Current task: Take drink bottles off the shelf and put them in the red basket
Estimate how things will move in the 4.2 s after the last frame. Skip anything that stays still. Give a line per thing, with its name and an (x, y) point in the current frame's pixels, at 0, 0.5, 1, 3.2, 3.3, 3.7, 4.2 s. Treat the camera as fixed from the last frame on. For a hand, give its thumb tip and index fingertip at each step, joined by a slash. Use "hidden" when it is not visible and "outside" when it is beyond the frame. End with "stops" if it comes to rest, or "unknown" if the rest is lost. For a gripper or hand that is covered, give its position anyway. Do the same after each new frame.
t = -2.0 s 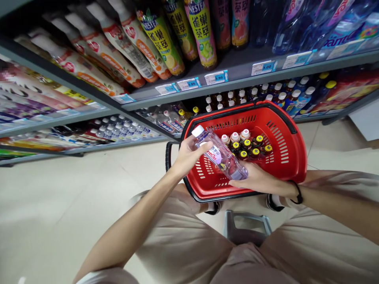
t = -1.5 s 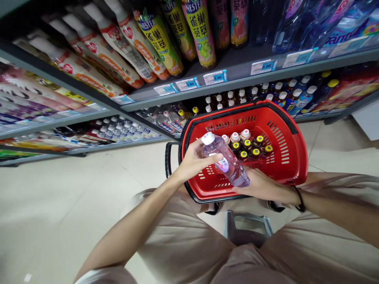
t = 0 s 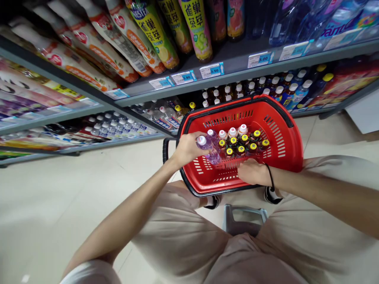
white-capped clear water bottle: (209, 149) (213, 151) (211, 151) (211, 158) (211, 158) hidden hidden
white-capped clear water bottle: hidden hidden hidden outside outside (286, 56) (228, 147)
left hand: (211, 150)/(207, 137) (220, 157)/(222, 149) (221, 157)/(222, 150) (223, 176)/(226, 173) (223, 175)/(226, 173) (227, 158)/(222, 151) (235, 164)/(230, 160)

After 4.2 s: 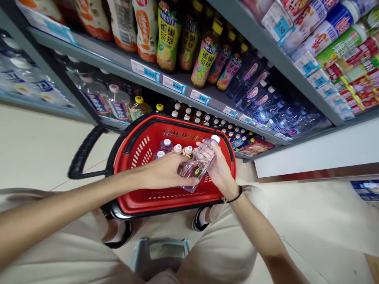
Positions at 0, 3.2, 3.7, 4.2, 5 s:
white-capped clear water bottle: (199, 163) (159, 198) (171, 175) (175, 161) hidden
left hand: (198, 180)/(190, 177) (146, 171)/(179, 160) (166, 147)/(179, 149) (184, 152)/(179, 141) unknown
right hand: (210, 143)/(201, 145) (189, 241)/(196, 250) (181, 171)/(162, 206) (180, 168)/(173, 177) unknown

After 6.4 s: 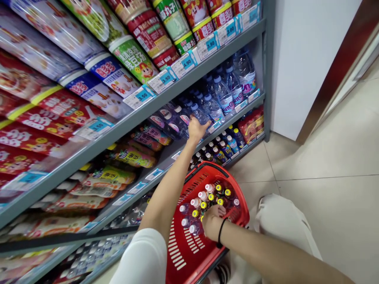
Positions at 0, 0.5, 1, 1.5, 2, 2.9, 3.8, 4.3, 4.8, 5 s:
small blue-capped water bottle: (201, 117) (189, 156) (158, 246) (136, 258) (153, 236) (154, 230) (154, 231) (155, 232) (154, 234) (157, 235)
left hand: (210, 122)/(196, 116) (180, 144)/(178, 138) (162, 231)/(163, 224) (135, 239)/(142, 229) unknown
right hand: (211, 229)/(216, 223) (211, 222)/(213, 221) (215, 224)/(216, 227) (172, 282)/(168, 274) (141, 282)/(163, 266) (140, 269)/(164, 253) (153, 262)/(168, 248) (152, 268)/(171, 251) (150, 273)/(164, 251) (155, 272)/(162, 251)

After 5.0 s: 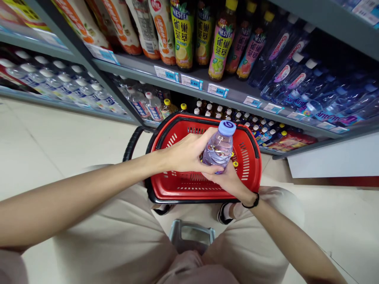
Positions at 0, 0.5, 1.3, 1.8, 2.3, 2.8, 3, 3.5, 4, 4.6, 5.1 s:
small blue-capped water bottle: (219, 148) (218, 148) (218, 146) (213, 143) (213, 138) (210, 139) (209, 140) (210, 140) (211, 141) (216, 162) (214, 170)
left hand: (221, 169)/(221, 139) (221, 168)/(221, 137) (221, 165)/(219, 137) (220, 137)/(218, 130) (219, 130)/(215, 125) (217, 131)/(214, 127) (216, 130)/(213, 128) (216, 133)/(214, 129) (218, 134)/(215, 129) (217, 169)/(216, 154) (209, 175)/(213, 167)
right hand: (198, 173)/(202, 161) (198, 172)/(202, 163) (198, 172)/(205, 171) (215, 157)/(206, 170) (223, 150)/(212, 160) (208, 159)/(217, 153) (209, 158)/(215, 154) (224, 149)/(215, 160) (219, 149)/(212, 159) (223, 150)/(219, 154) (213, 170)/(215, 163)

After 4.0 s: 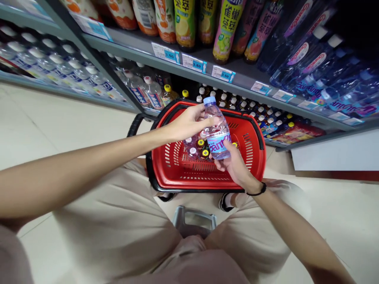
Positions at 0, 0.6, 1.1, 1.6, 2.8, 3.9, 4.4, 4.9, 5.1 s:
small blue-capped water bottle: (216, 129) (218, 152) (216, 161) (225, 166) (219, 167) stops
small blue-capped water bottle: hidden hidden hidden hidden hidden (351, 89) (327, 86) (296, 102) (230, 142)
left hand: (223, 121)/(220, 117) (220, 160)/(219, 144) (212, 166)/(216, 158) unknown
right hand: (224, 139)/(216, 149) (227, 141)/(223, 145) (216, 160)/(218, 154) (228, 169)/(229, 163) (221, 171)/(222, 167) (344, 80)/(353, 74) (315, 88)/(334, 82) (290, 99)/(307, 88) (226, 137)/(236, 128)

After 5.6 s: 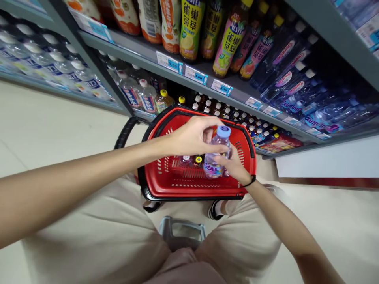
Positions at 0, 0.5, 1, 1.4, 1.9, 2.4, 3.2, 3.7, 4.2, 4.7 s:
small blue-capped water bottle: (217, 153) (217, 139) (213, 143) (211, 145) (211, 144) (211, 144) (211, 148) (213, 146) stops
left hand: (227, 149)/(223, 137) (220, 133)/(220, 113) (217, 139)/(219, 118) (213, 131)/(216, 121) (209, 140)/(216, 123) (209, 142)/(216, 124) (218, 149)/(218, 128) (220, 141)/(218, 127) (220, 134)/(221, 125) (219, 138)/(220, 124)
right hand: (213, 158)/(212, 144) (222, 148)/(214, 148) (216, 152)/(210, 149) (215, 153)/(209, 155) (216, 153)/(209, 154) (215, 153)/(208, 154) (215, 158)/(206, 153) (216, 156)/(209, 151) stops

